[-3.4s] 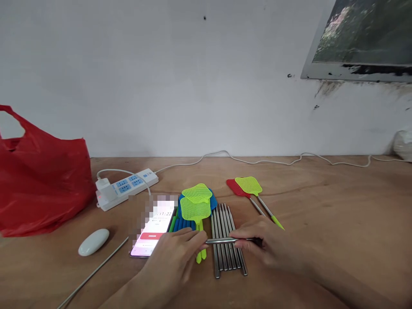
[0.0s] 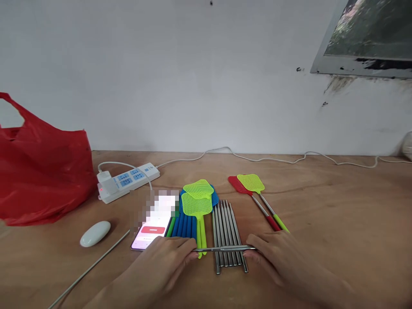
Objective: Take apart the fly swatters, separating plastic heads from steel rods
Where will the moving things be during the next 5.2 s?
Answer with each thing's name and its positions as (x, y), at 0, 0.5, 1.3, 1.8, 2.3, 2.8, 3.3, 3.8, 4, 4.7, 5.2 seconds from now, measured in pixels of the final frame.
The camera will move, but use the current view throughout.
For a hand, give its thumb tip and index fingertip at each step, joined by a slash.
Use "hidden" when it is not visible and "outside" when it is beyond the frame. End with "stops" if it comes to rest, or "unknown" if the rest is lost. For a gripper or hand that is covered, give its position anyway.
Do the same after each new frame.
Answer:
telescopic steel rod: (237, 248) (235, 258) (244, 229) (239, 231) (242, 240) stops
lime green swatter head: (199, 188) (199, 188) (199, 188) (199, 188) (197, 188) (199, 186) (201, 195) (201, 196) (201, 195) (211, 204) (213, 201)
left hand: (196, 254)/(190, 269) (196, 257)/(196, 273) (220, 265)/(220, 252) (203, 231)/(206, 237) (195, 220)/(197, 214) (199, 222)/(201, 213) (198, 222)/(197, 224) (198, 223)/(196, 228) (197, 222)/(196, 227) (194, 220)/(199, 219) (195, 216)/(197, 209)
right hand: (245, 250)/(253, 261) (237, 260)/(244, 271) (243, 224)/(236, 214) (237, 215)/(233, 214) (214, 200)/(205, 189) (212, 196)/(204, 192) (211, 209)/(205, 205) (216, 209)/(205, 206) (216, 209)/(205, 206) (228, 217)/(213, 214) (222, 217)/(214, 210)

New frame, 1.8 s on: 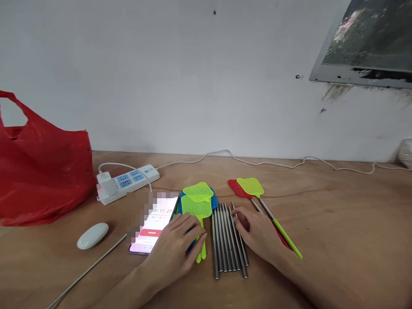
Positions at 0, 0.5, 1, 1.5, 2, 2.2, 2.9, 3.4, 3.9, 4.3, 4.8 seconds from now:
telescopic steel rod: (240, 235) (244, 244) stops
lime green swatter head: (198, 191) (198, 190) (200, 189) (201, 197) (201, 198) (202, 198) (212, 207) (214, 204) (213, 199) (208, 208) (209, 209)
lime green swatter head: (196, 207) (196, 207) (196, 207) (196, 207) (196, 207) (196, 207) (193, 201) (192, 202) (189, 196) (194, 198) (198, 201)
left hand: (203, 234)/(206, 240) (196, 223)/(197, 217) (199, 225)/(201, 216) (198, 225)/(197, 227) (198, 226)/(196, 231) (197, 225)/(196, 230) (195, 222)/(199, 222) (195, 219)/(197, 212) (188, 206)/(190, 203) (192, 209)/(194, 206) (197, 218)/(201, 212)
right hand: (237, 219)/(233, 218) (214, 203)/(206, 192) (212, 198)/(204, 195) (211, 212)/(205, 208) (216, 212)/(205, 209) (217, 212)/(205, 209) (228, 221)/(214, 217) (222, 220)/(215, 213) (230, 215)/(218, 205) (221, 222)/(211, 213) (220, 227)/(209, 215)

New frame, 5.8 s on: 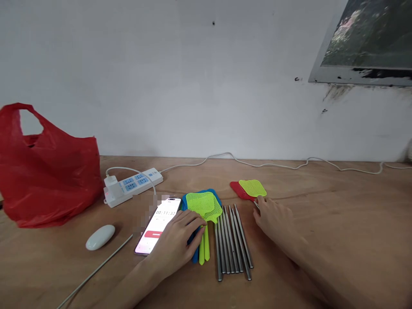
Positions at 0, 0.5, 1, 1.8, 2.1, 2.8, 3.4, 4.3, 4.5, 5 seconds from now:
red swatter head: (238, 189) (238, 191) (227, 184) (217, 193) (211, 206) (200, 208) (212, 226) (209, 211) (203, 206) (201, 204)
telescopic steel rod: (257, 206) (257, 213) (254, 218) (246, 225) (247, 236) (238, 231) (244, 223) (250, 225) stops
red plastic handle grip: (283, 246) (287, 257) (286, 254) (279, 260) (285, 266) (282, 267) (279, 268) (278, 272) stops
left hand: (203, 227)/(209, 228) (202, 226)/(208, 226) (200, 225)/(205, 225) (196, 218)/(200, 215) (196, 216)/(196, 199) (191, 204)/(187, 214) (204, 215)/(198, 230) (202, 229)/(208, 222) (197, 219)/(201, 214) (193, 214)/(198, 210)
right hand: (259, 209)/(260, 208) (256, 213)/(253, 211) (240, 202)/(240, 210) (235, 211)/(238, 228) (231, 223)/(234, 241) (228, 226)/(239, 247) (230, 218)/(235, 228) (232, 210)/(235, 226) (234, 210)/(228, 224) (234, 212)/(228, 223)

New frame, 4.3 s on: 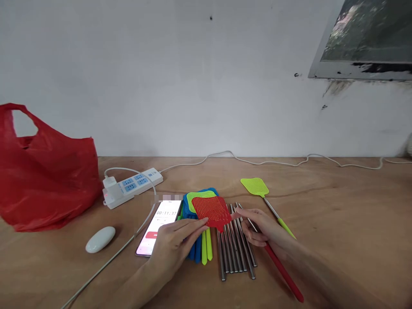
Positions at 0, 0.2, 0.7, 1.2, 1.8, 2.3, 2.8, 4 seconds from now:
red swatter head: (211, 211) (205, 206) (202, 204) (203, 200) stops
telescopic steel rod: (252, 224) (252, 224) (253, 226) (255, 224) (242, 213) (240, 216) (252, 206) (248, 221)
red plastic handle grip: (284, 272) (285, 274) (285, 275) (282, 275) (216, 236) (213, 242) stops
left hand: (204, 229)/(210, 221) (199, 219)/(203, 213) (194, 214)/(199, 210) (195, 217)/(199, 217) (212, 233)/(212, 246) (217, 246)/(206, 261) (215, 241)/(204, 262) (218, 263)/(220, 243)
right hand: (234, 208)/(237, 225) (235, 209)/(230, 223) (236, 211)/(230, 222) (242, 205)/(240, 218) (245, 199)/(240, 212) (241, 207)/(238, 217) (263, 191)/(261, 198) (256, 195)/(255, 204)

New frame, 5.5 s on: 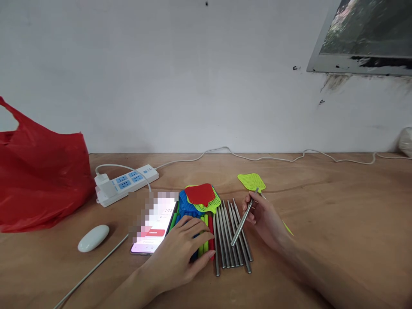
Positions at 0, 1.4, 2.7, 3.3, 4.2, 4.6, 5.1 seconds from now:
telescopic steel rod: (243, 221) (216, 231) (220, 230) (215, 238) (219, 238) (218, 227) (217, 236)
left hand: (213, 251)/(217, 245) (208, 241)/(202, 251) (209, 236)/(197, 253) (216, 240)/(212, 243) (217, 240)/(211, 252) (205, 231)/(203, 243) (215, 240)/(213, 247)
right hand: (248, 192)/(248, 202) (231, 212)/(235, 218) (240, 217)/(252, 239) (226, 231)/(235, 253) (229, 230)/(240, 253) (255, 203)/(264, 222) (234, 225)/(240, 249)

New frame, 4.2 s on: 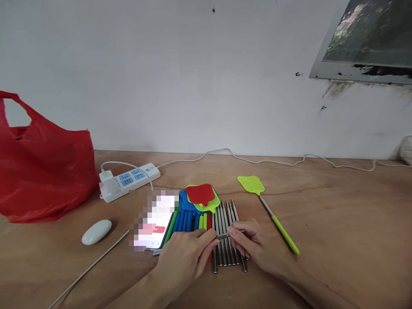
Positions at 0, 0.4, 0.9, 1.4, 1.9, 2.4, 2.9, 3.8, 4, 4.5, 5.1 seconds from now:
telescopic steel rod: (218, 237) (217, 226) (215, 235) (219, 236) (216, 228) (217, 239) (217, 237) (219, 219) (218, 217) (215, 220) (213, 215)
left hand: (215, 239)/(209, 250) (205, 230)/(202, 241) (214, 239)/(211, 246) (216, 239)/(210, 254) (208, 232)/(203, 245) (214, 242)/(212, 254) (214, 240)/(210, 254) (202, 228)/(194, 242) (202, 226)/(195, 241) (204, 228)/(199, 243) (202, 224)/(196, 238)
right hand: (227, 229)/(238, 252) (253, 205)/(261, 224) (233, 225)/(238, 249) (232, 227)/(242, 250) (246, 209)/(254, 231) (229, 226)/(236, 251) (238, 221)/(254, 247) (254, 198)/(264, 200) (255, 200)/(260, 201) (250, 216)/(246, 208) (250, 215)/(242, 199)

